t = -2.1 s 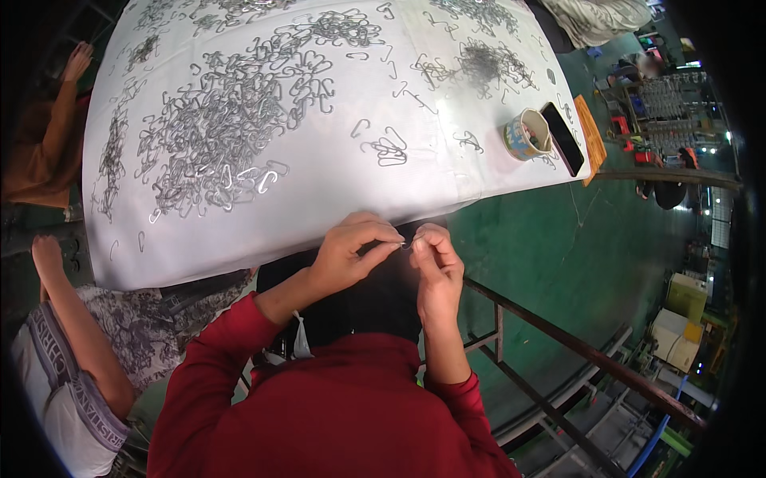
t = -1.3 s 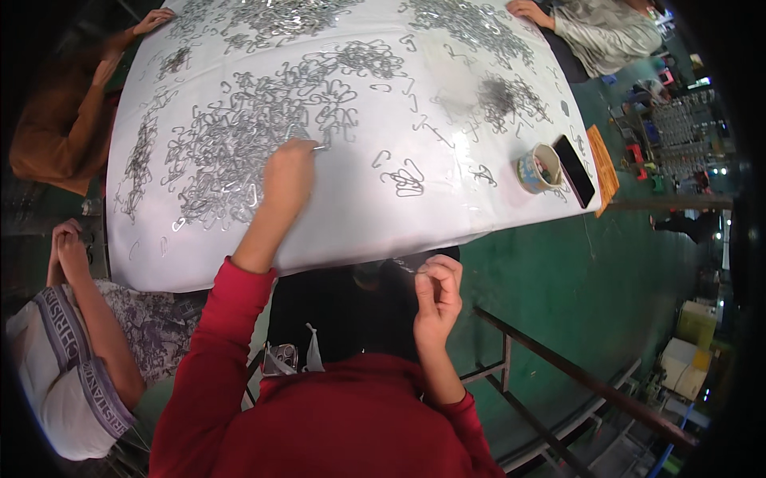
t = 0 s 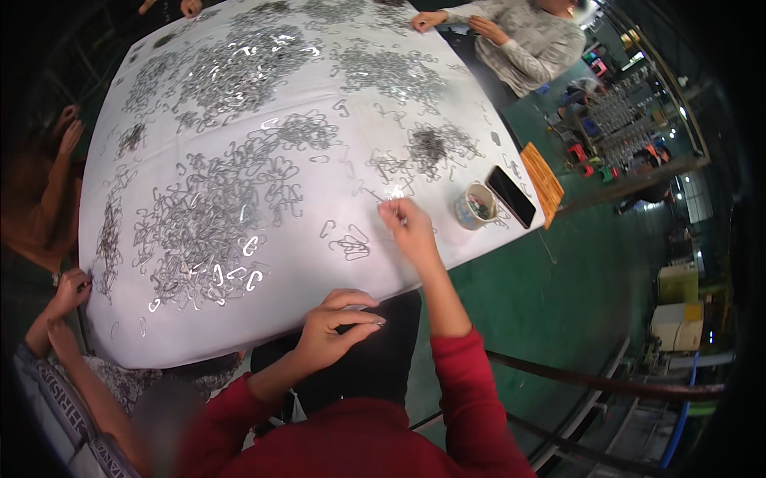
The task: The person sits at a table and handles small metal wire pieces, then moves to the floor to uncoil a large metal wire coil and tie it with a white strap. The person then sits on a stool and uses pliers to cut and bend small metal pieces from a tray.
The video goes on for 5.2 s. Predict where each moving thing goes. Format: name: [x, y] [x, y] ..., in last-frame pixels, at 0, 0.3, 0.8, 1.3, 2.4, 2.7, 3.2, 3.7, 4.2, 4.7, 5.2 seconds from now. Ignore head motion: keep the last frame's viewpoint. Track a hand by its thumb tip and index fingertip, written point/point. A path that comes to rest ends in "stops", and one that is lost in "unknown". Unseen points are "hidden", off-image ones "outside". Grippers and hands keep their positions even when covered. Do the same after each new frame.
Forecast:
chain of small metal hooks: [378, 323] [376, 322] [369, 310] [373, 319] [366, 316] [363, 314] [360, 319] [372, 316] [434, 323] [494, 325] [625, 362]
left hand: [373, 329]/[379, 321] [371, 332]/[378, 323] [363, 320]/[366, 311] [359, 321]/[364, 308] [355, 312]/[356, 307] [362, 319]/[363, 312] [351, 326]/[350, 311] [362, 312]/[365, 306] [425, 326]/[428, 318] [462, 312]/[472, 303] [450, 241]/[456, 238]
right hand: [383, 211]/[383, 208] [351, 169]/[359, 168] [384, 290]/[384, 287] [384, 319]/[389, 315] [369, 324]/[374, 316] [394, 270]/[393, 263] [338, 161]/[339, 158] [389, 258]/[389, 253] [459, 327]/[461, 324] [520, 337]/[525, 334] [662, 397]/[660, 395]

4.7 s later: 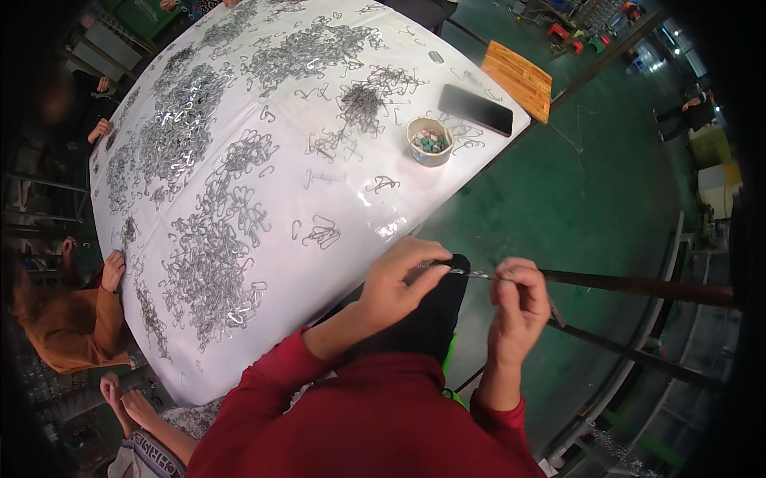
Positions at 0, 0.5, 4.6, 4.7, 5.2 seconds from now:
chain of small metal hooks: [469, 274] [649, 292] hidden hidden hidden
bright green cloth: hidden hidden [656, 108] [656, 108] [657, 77]
left hand: [435, 267]/[441, 255] [411, 192]/[417, 185] unknown
right hand: [500, 282]/[505, 277] [706, 336]/[704, 333] [659, 94]/[659, 96] [661, 104]/[661, 107] [656, 70]/[656, 72]

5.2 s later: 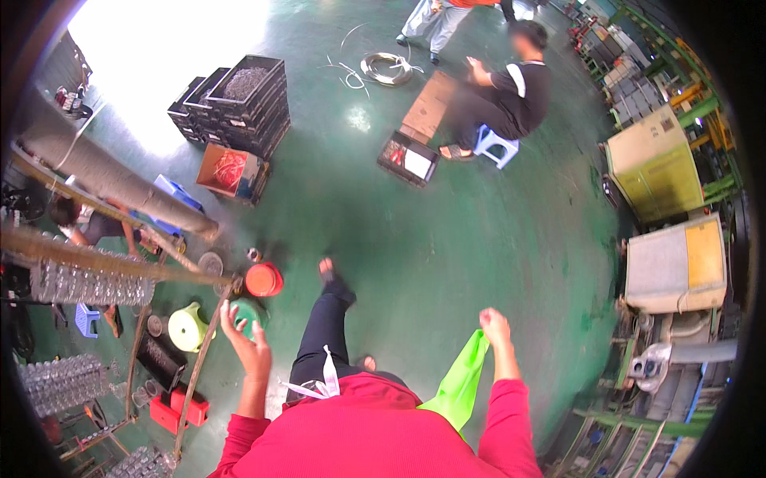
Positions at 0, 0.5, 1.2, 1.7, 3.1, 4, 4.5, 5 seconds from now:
bright green cloth: [460, 385] [417, 176] [331, 43] [290, 22] hidden [335, 19] stops
large metal wire coil: [387, 68] [387, 68] [387, 68] [387, 68] [387, 68] [385, 77] [384, 80] [384, 85]
left hand: [255, 325]/[226, 305] [316, 26]/[316, 11] outside outside [376, 30]/[385, 37] [414, 64]/[414, 66] [424, 66]/[423, 69] [420, 71]/[419, 73]
right hand: [480, 318]/[482, 318] [396, 150]/[412, 162] [332, 32]/[328, 36] [303, 15]/[302, 23] [325, 64]/[322, 69] [383, 48]/[381, 52] [360, 48]/[365, 50] [367, 47]/[372, 47]

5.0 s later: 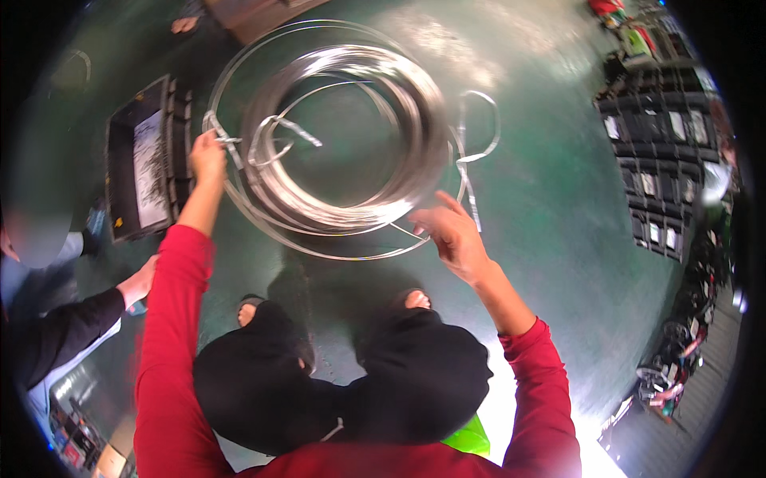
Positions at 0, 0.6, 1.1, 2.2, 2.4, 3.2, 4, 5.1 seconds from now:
large metal wire coil: [345, 141] [349, 142] [351, 137] [346, 138] [344, 139] [347, 138] [346, 143] [325, 147]
left hand: [211, 134]/[218, 132] [239, 137]/[230, 127] [269, 145]/[276, 144] [254, 143]/[262, 140] [256, 143]/[263, 140] [254, 140]/[265, 148] [239, 139]/[232, 130] [252, 135]/[243, 123]
right hand: [425, 227]/[412, 211] [301, 163]/[300, 140] [228, 121]/[246, 101] [235, 125]/[241, 127] [230, 128]/[238, 136] [234, 127]/[239, 133] [412, 112]/[453, 101] [202, 120]/[210, 115]

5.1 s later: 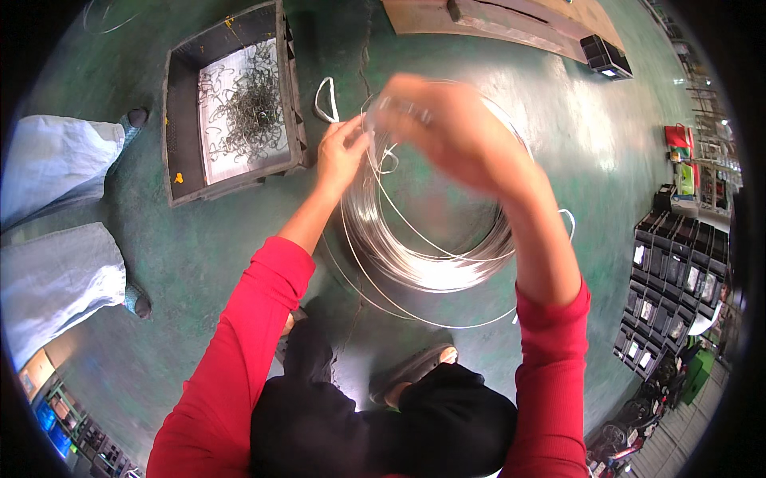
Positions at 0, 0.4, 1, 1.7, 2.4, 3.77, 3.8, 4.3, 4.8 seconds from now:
white strap: [388, 157] [388, 141] [385, 138] [390, 131] [381, 130] [387, 120] [387, 120] [387, 120] [396, 98]
left hand: [368, 138]/[362, 118] [367, 138]/[364, 124] [364, 151]/[365, 136] [377, 142]/[375, 132] [356, 141]/[350, 123] [371, 167]/[360, 125] [371, 166]/[359, 124] [378, 166]/[366, 125] [375, 169]/[346, 136]
right hand: [393, 126]/[394, 120] [398, 156]/[394, 146] [393, 150]/[393, 145] [380, 172]/[386, 165] [372, 169]/[377, 154] [494, 243]/[501, 258] [486, 244]/[497, 259] [473, 185]/[483, 164] [440, 119]/[438, 114]

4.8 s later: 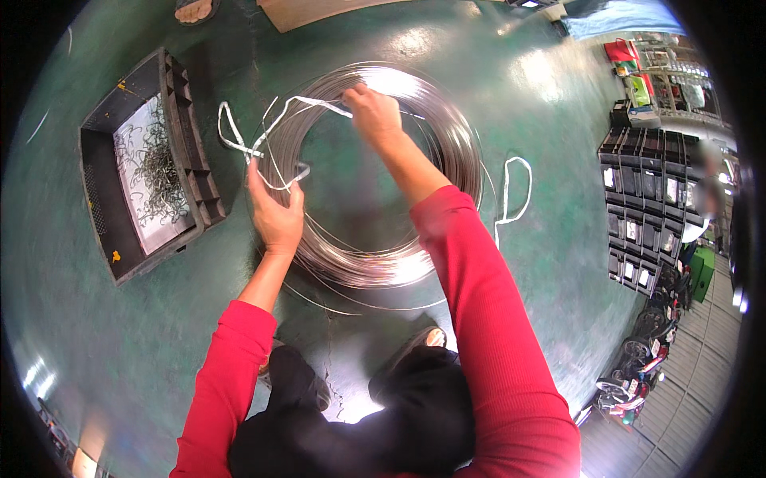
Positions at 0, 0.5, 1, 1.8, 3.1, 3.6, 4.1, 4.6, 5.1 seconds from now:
large metal wire coil: [375, 177] [374, 177] [367, 178] [379, 177] [356, 181] [353, 178] [359, 180] [365, 182] [365, 182]
white strap: [293, 102] [286, 132] [273, 146] [301, 118] [214, 276] [259, 252] [251, 245] [286, 228] [256, 166]
left hand: [295, 183]/[256, 159] [296, 184]/[251, 161] [301, 189]/[259, 166] [295, 193]/[262, 156] [289, 181]/[278, 154] [297, 181]/[284, 156] [296, 179]/[267, 161] [299, 186]/[313, 174] [238, 159]/[252, 156]
right hand: [350, 105]/[347, 101] [332, 124]/[326, 120] [290, 130]/[292, 123] [296, 183]/[299, 173] [201, 174]/[207, 170] [245, 136]/[244, 136] [259, 149]/[261, 145] [329, 182]/[331, 173] [309, 185]/[317, 178]

